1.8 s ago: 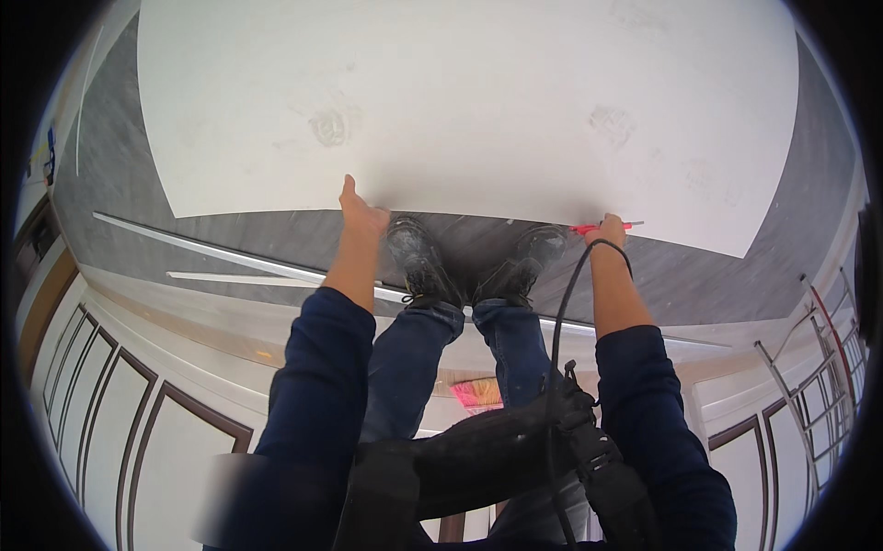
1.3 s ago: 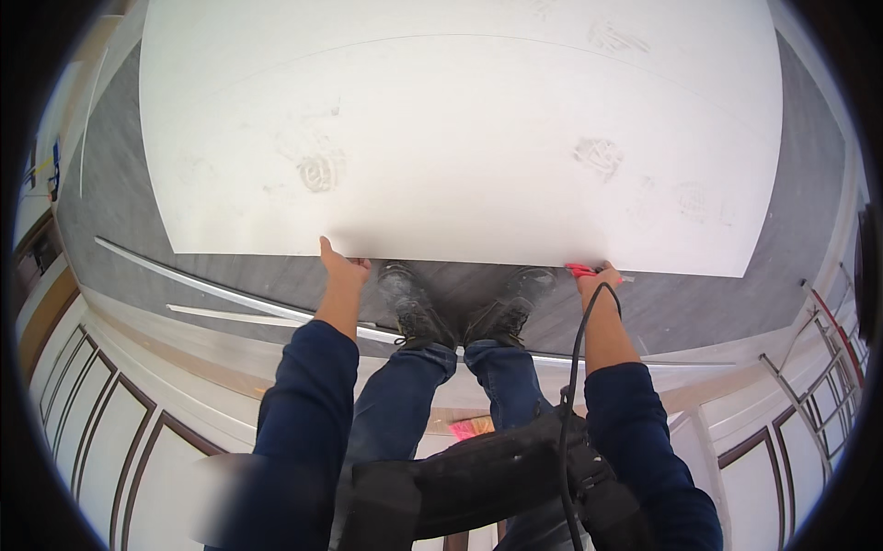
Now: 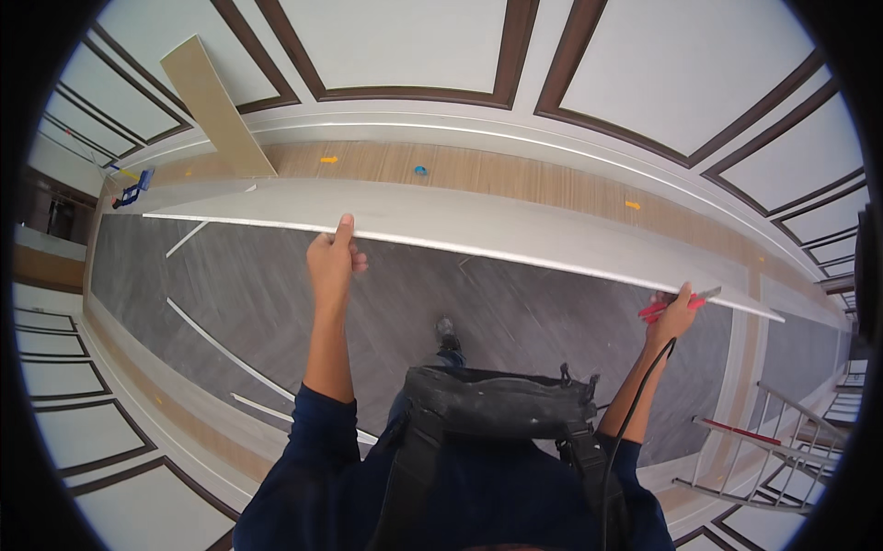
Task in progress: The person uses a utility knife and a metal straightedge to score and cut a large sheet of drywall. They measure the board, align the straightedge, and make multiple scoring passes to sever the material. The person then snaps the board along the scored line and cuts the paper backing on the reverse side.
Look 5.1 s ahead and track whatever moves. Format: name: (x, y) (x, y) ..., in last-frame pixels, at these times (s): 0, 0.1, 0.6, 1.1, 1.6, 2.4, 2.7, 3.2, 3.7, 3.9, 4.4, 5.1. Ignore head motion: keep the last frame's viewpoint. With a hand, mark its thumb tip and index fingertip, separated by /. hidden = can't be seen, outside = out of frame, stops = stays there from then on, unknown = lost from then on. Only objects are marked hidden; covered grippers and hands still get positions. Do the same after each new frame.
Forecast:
large drywall sheet: (462, 225) (461, 217) (498, 141) (492, 111) (506, 118) (521, 114) (540, 133) (538, 158) (534, 143) (511, 140) (490, 136) (488, 139)
red utility knife: (676, 303) (680, 284) (689, 149) (638, 67) (625, 54) (661, 122) (652, 104) (631, 196) (655, 188) (668, 189) (674, 184) (677, 188)
left hand: (347, 215)/(353, 239) (345, 194)/(351, 217) (381, 82)/(383, 56) (398, 33)/(397, 20) (422, 22)/(419, 15) (413, 69)/(425, 63) (420, 52)/(424, 48) (443, 56)/(444, 51) (351, 57)/(342, 49) (330, 72)/(318, 60) (343, 75)/(330, 60) (334, 77)/(324, 59)
right hand: (690, 283)/(681, 283) (691, 262)/(684, 262) (693, 124)/(688, 134) (629, 67)/(637, 56) (621, 62)/(627, 52) (648, 120)/(654, 115) (641, 100)/(650, 95) (641, 193)/(638, 194) (659, 186)/(657, 189) (670, 188)/(668, 190) (679, 183)/(676, 185) (682, 183)/(678, 188)

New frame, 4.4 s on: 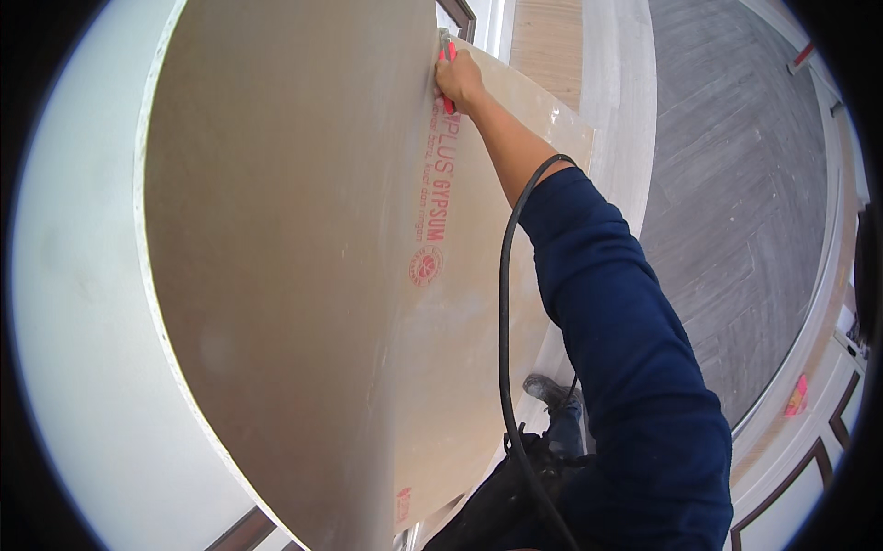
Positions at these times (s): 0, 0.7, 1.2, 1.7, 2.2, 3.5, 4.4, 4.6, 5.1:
large drywall sheet: (397, 317) (401, 316) (402, 317) (401, 314) (394, 324) (392, 440) (400, 532) (399, 538) (392, 522)
red utility knife: (447, 69) (457, 62) (463, 68) (463, 100) (450, 166) (431, 322) (415, 414) (408, 427) (408, 441)
right hand: (445, 60)/(450, 63) (445, 54)/(455, 59) (450, 64)/(461, 63) (452, 97)/(454, 102) (439, 162)/(450, 156) (423, 325)/(432, 311) (407, 417)/(412, 407) (404, 431)/(409, 420) (402, 445)/(407, 434)

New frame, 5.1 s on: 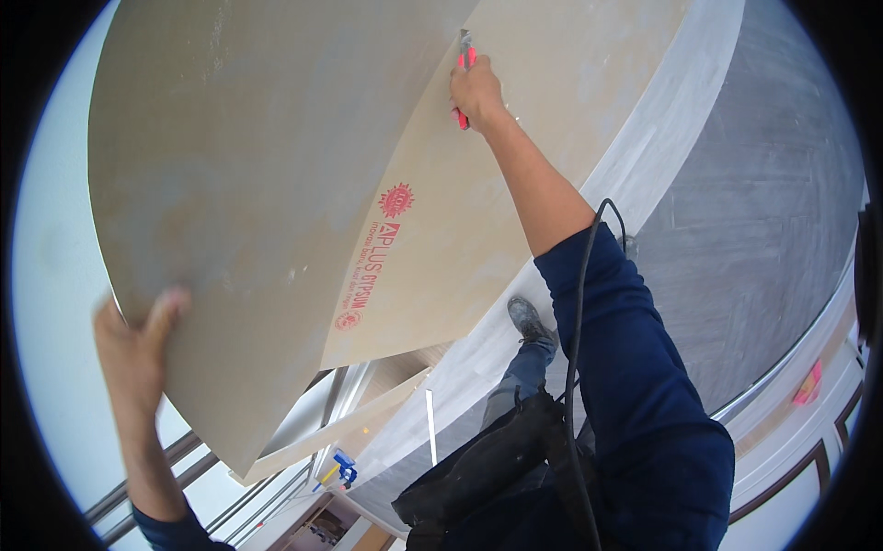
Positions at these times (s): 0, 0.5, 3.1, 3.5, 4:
large drywall sheet: (400, 131) (328, 238) hidden (299, 301) outside
red utility knife: (465, 77) (439, 141) (344, 391) (505, 190) hidden
left hand: (177, 284)/(164, 281) (192, 357)/(191, 364) unknown
right hand: (456, 72)/(467, 71) (428, 140)/(442, 133) (344, 397)/(348, 392) (486, 171)/(493, 177) unknown

